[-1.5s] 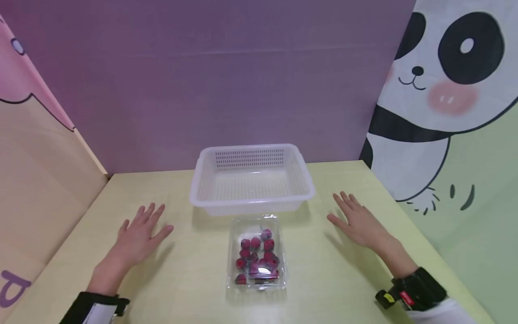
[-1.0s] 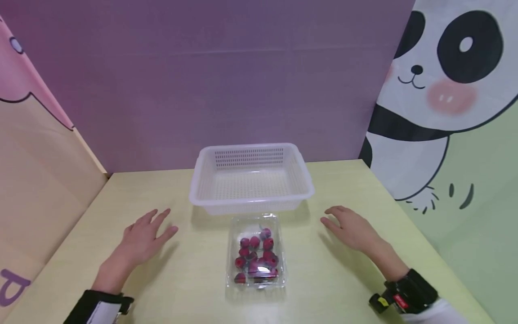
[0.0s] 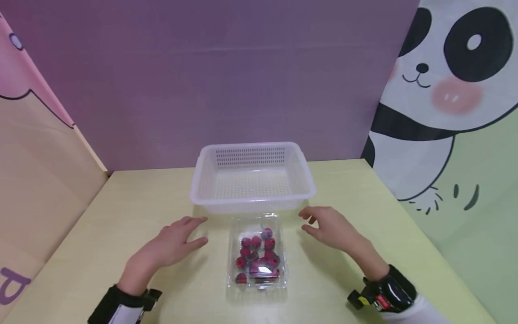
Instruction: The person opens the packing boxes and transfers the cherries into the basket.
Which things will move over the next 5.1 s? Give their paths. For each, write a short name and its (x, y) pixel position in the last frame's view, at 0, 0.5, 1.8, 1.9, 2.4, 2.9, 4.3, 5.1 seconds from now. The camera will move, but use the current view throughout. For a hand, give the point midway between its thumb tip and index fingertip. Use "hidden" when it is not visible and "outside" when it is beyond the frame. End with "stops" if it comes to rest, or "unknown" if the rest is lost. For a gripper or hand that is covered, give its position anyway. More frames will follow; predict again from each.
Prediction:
left hand: (208, 228) (229, 229) (265, 253) (267, 255) (264, 264) (265, 266) unknown
right hand: (302, 223) (292, 227) (286, 231) (286, 231) (285, 232) (284, 233) (285, 235) (284, 231)

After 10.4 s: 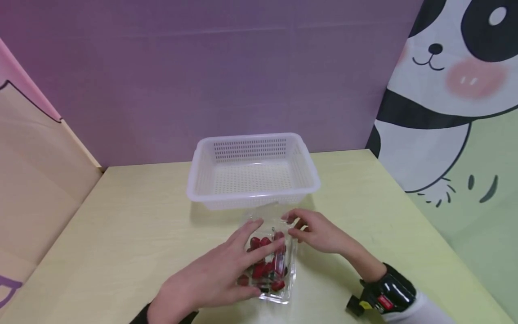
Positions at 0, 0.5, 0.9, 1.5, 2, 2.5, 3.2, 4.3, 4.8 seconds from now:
clear plastic clamshell box: (266, 257) (266, 257) (264, 256) (264, 255) (264, 254) (260, 254) (261, 253) (258, 251) (256, 252)
left hand: (271, 266) (272, 256) (265, 244) (257, 235) (253, 232) (250, 231) (236, 227) (208, 228) (197, 233)

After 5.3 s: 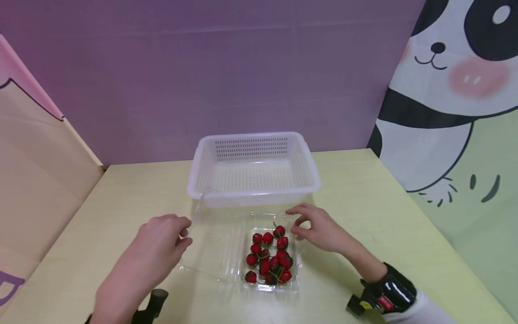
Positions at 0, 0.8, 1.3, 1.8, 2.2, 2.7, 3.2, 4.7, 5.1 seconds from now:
left hand: (190, 241) (183, 253) (186, 256) (193, 258) (195, 260) (200, 262) (208, 261) (251, 233) (262, 249)
right hand: (289, 222) (291, 221) (293, 219) (292, 218) (292, 219) (292, 219) (292, 217) (278, 245) (277, 246)

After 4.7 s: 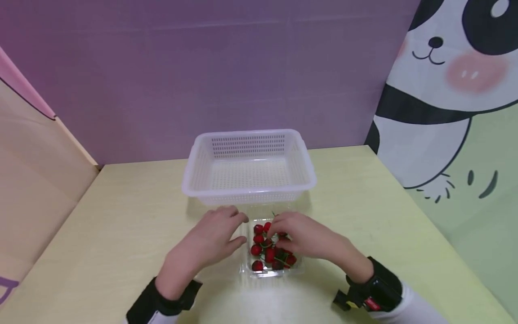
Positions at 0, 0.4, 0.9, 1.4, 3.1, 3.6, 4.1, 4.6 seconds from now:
pair of red cherries: (263, 233) (263, 233) (267, 230) hidden (283, 183) (289, 174) (296, 173) (293, 182)
left hand: (248, 231) (259, 248) (261, 260) (261, 269) (270, 258) (273, 263) stops

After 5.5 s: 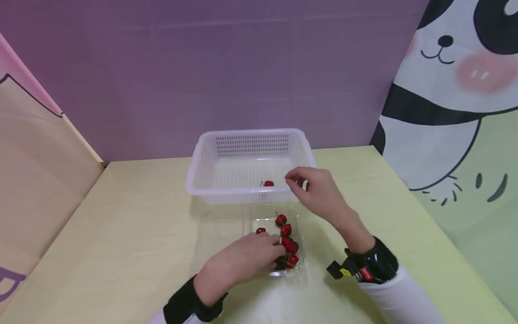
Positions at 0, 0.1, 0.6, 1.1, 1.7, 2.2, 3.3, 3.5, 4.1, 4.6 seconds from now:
pair of red cherries: hidden hidden hidden hidden (269, 248) (269, 243) (249, 218) (246, 214) (236, 200) (228, 189)
pair of red cherries: (283, 225) (283, 225) (283, 225) (283, 225) (282, 226) (283, 228) (276, 223) (275, 221) stops
left hand: (279, 263) (278, 263) (272, 263) (273, 260) (271, 260) (270, 252) (247, 217) (243, 213) (234, 202) (225, 190)
right hand: (288, 181) (285, 185) (276, 212) (274, 216) (277, 217) (279, 221) (273, 216) (273, 214) stops

